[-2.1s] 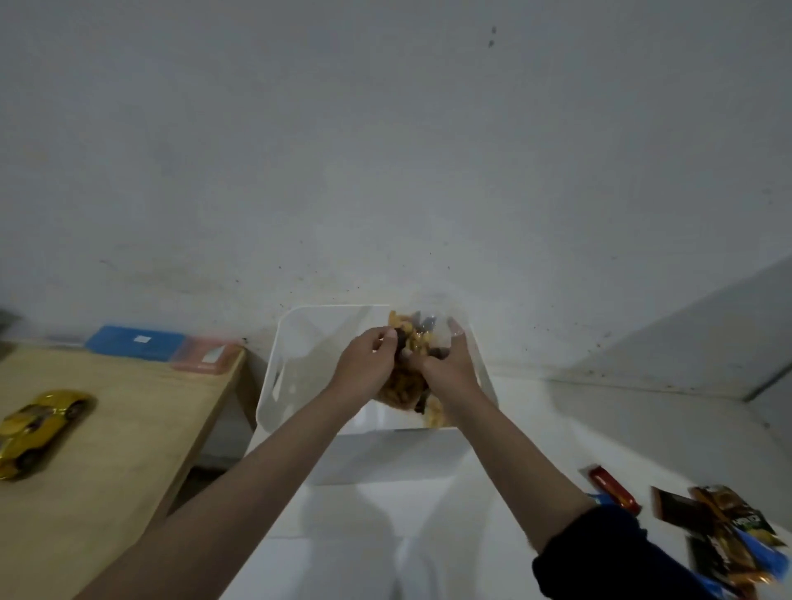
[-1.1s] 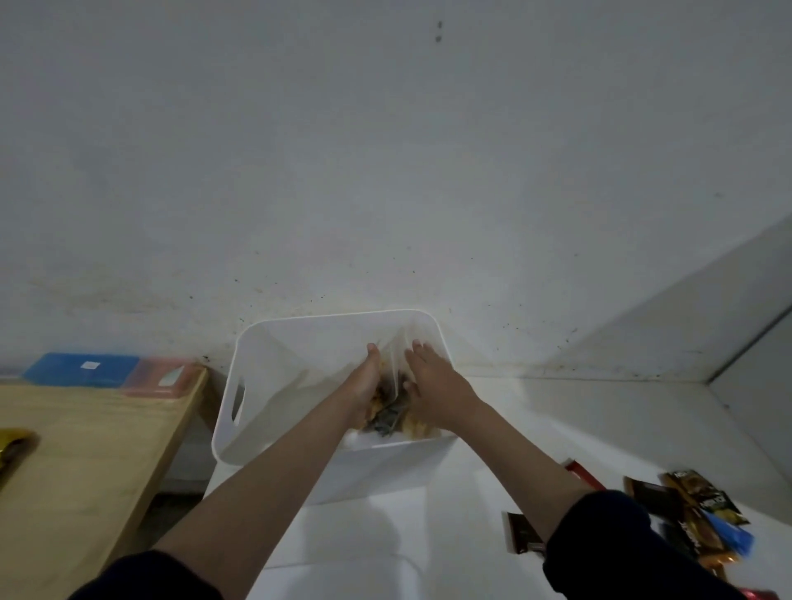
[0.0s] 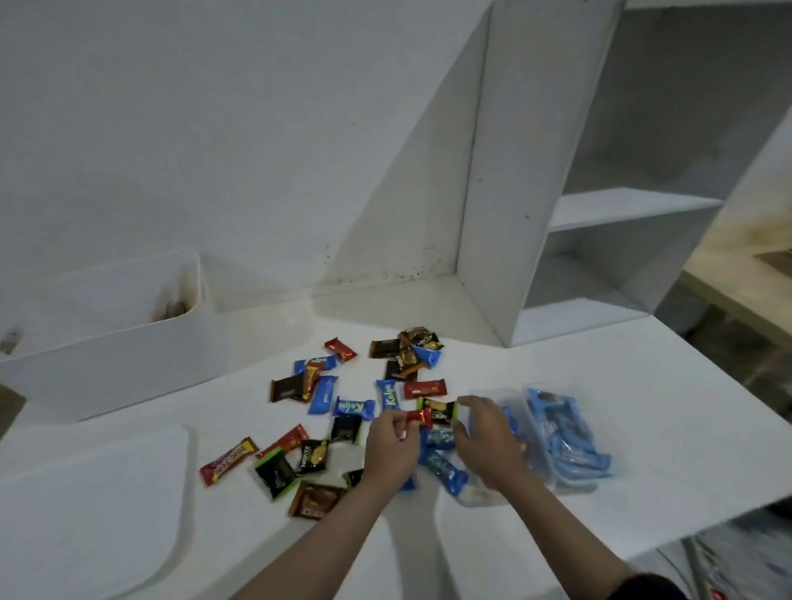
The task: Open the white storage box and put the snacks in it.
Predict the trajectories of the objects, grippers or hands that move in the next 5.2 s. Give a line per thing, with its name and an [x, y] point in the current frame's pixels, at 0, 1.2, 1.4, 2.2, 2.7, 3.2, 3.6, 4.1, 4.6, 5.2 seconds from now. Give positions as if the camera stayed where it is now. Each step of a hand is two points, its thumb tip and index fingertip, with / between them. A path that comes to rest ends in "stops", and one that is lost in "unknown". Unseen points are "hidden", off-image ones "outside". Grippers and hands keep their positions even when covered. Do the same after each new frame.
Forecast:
clear tub of blue snack packets: [563, 437] [518, 434] [515, 435] [336, 351] [101, 290] [90, 305] [100, 347] [93, 339] stops
bunch of blue Kalpa wafer packets: [439, 458] [439, 458] [439, 458] [439, 458] [439, 458] [439, 458] [439, 458] [439, 458] [439, 458] [406, 435]
left hand: [413, 420]/[410, 417] [474, 434]/[477, 442] [507, 445]/[496, 454] [323, 351]/[316, 372] [59, 283]/[69, 310] [50, 294]/[54, 311] [75, 343]/[73, 349] [77, 316]/[74, 300] [268, 438]/[234, 420] [341, 520]/[288, 438]
right hand: [456, 420]/[457, 402] [562, 444]/[557, 450] [543, 433]/[546, 445] [358, 341]/[361, 361] [119, 275]/[128, 299] [92, 295]/[95, 307] [102, 340]/[98, 342] [108, 310]/[111, 319] [308, 426]/[325, 403] [381, 465]/[418, 397]

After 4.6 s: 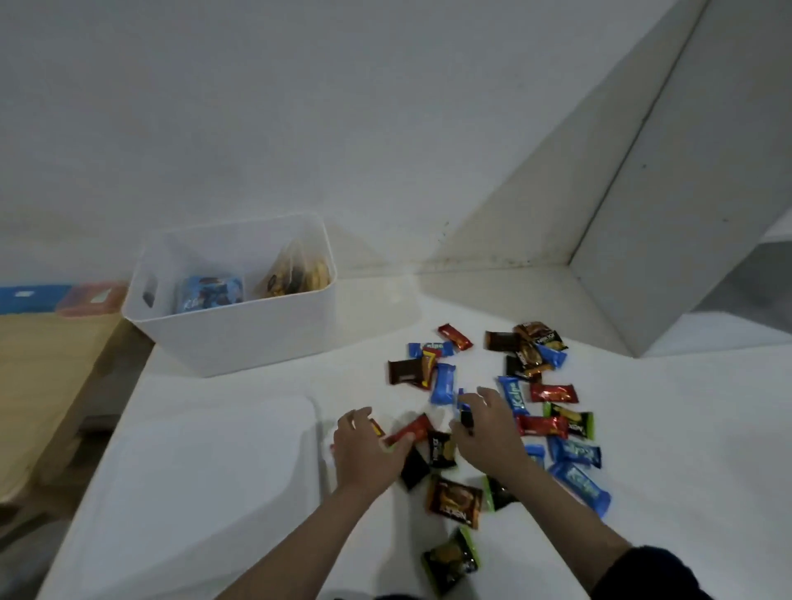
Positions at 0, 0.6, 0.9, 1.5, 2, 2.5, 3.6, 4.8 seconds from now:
bunch of green-black and red snack packets: [412, 452] [415, 459] [430, 443] [443, 427] [377, 354] [257, 261] hidden hidden
bunch of blue Kalpa wafer packets: [569, 468] [550, 447] [533, 402] [527, 391] [482, 299] [299, 225] hidden hidden
bunch of red and dark snack packets: [365, 440] [365, 440] [365, 440] [365, 440] [365, 440] [365, 440] [373, 425] [442, 377]
bunch of brown, blue and red snack packets: [530, 353] [530, 353] [530, 353] [530, 353] [530, 353] [530, 353] [530, 353] [501, 362]
left hand: [414, 433]/[369, 405] [490, 529]/[419, 430] [485, 489]/[445, 407] [474, 428]/[460, 414] [399, 359]/[397, 341] [274, 258]/[248, 233] [427, 443]/[372, 404] [459, 401]/[454, 390]
right hand: [450, 423]/[461, 398] [525, 475]/[555, 405] [510, 430]/[526, 373] [516, 410]/[523, 388] [454, 318]/[462, 318] [269, 224]/[281, 231] [440, 375]/[459, 361] [506, 378]/[499, 360]

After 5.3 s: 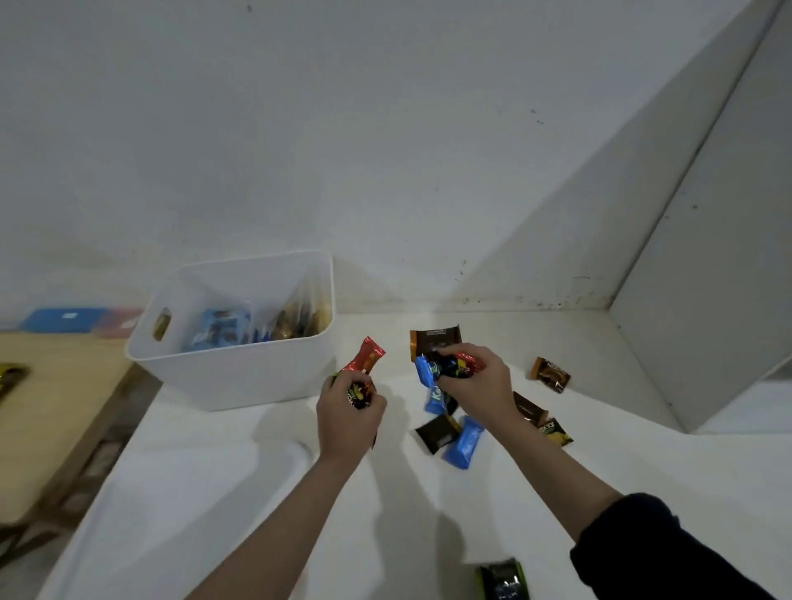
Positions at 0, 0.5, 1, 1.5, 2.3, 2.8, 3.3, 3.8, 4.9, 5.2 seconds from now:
bunch of red and dark snack packets: [360, 374] [241, 301] [254, 309] hidden hidden hidden hidden hidden hidden hidden
bunch of brown, blue and red snack packets: [442, 356] [301, 286] [290, 328] hidden hidden hidden hidden hidden hidden hidden
bunch of blue and red snack packets: [452, 427] [452, 427] [452, 427] [452, 427] [452, 404] [460, 396] [460, 400] [472, 424] [261, 286] [262, 294]
bunch of brown and green-black snack packets: [544, 408] [544, 408] [544, 408] [544, 408] [533, 418] [525, 394] [524, 419] [522, 438] [331, 281] [316, 281]
left hand: [378, 398]/[371, 380] [244, 318]/[244, 307] [267, 307]/[262, 319] [302, 401]/[300, 377] [477, 447]/[436, 399] [482, 435]/[470, 389] [476, 422]/[461, 402] [467, 439]/[457, 428] [262, 296]/[254, 294] [263, 309]/[255, 302]
right hand: [440, 382]/[437, 353] [299, 304]/[294, 286] [263, 304]/[288, 288] [344, 374]/[356, 355] [500, 468]/[542, 423] [504, 408]/[515, 376] [517, 424]/[525, 410] [522, 451]/[531, 434] [304, 261]/[305, 272] [285, 270]/[289, 274]

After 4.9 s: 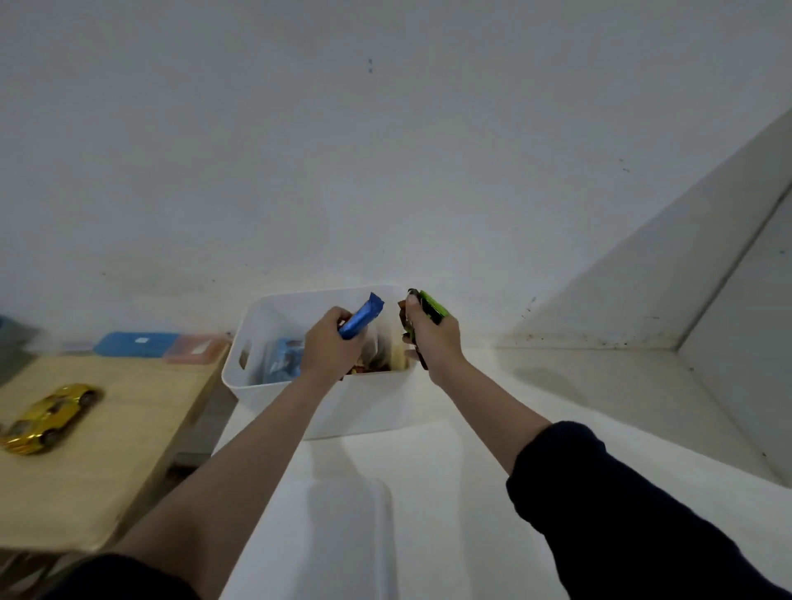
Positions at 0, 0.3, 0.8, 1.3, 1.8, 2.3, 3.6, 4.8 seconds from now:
white box lid: [316, 542] [316, 542] [316, 542] [316, 542] [281, 568] [298, 509] [326, 331] [324, 333]
white storage box: [324, 365] [324, 365] [324, 365] [324, 365] [324, 365] [324, 365] [324, 365] [334, 408]
bunch of brown and green-black snack packets: [421, 315] [398, 314] [368, 361] hidden hidden hidden hidden hidden
left hand: [360, 328]/[353, 326] [351, 341]/[344, 334] [345, 345]/[342, 333] [325, 461]/[320, 433] outside [180, 560]/[156, 559] [248, 337]/[227, 339] [247, 344]/[220, 339]
right hand: [409, 296]/[404, 307] [380, 304]/[380, 307] [373, 315]/[382, 325] [375, 449]/[388, 433] [365, 561]/[389, 556] [373, 489]/[405, 479] [382, 327]/[411, 323] [392, 330]/[411, 329]

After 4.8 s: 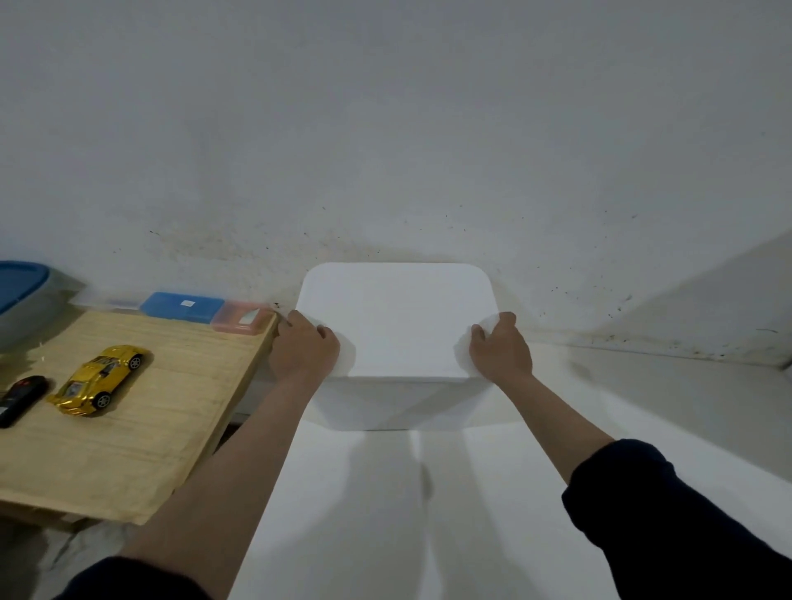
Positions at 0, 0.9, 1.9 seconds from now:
white box lid: [396, 319] [408, 331] [402, 331]
white storage box: [396, 398] [399, 414] [401, 427]
left hand: [318, 329]/[287, 320] [333, 327]/[300, 324] [381, 352]/[349, 337]
right hand: [479, 326]/[498, 325] [489, 340]/[506, 360] [466, 345]/[488, 329]

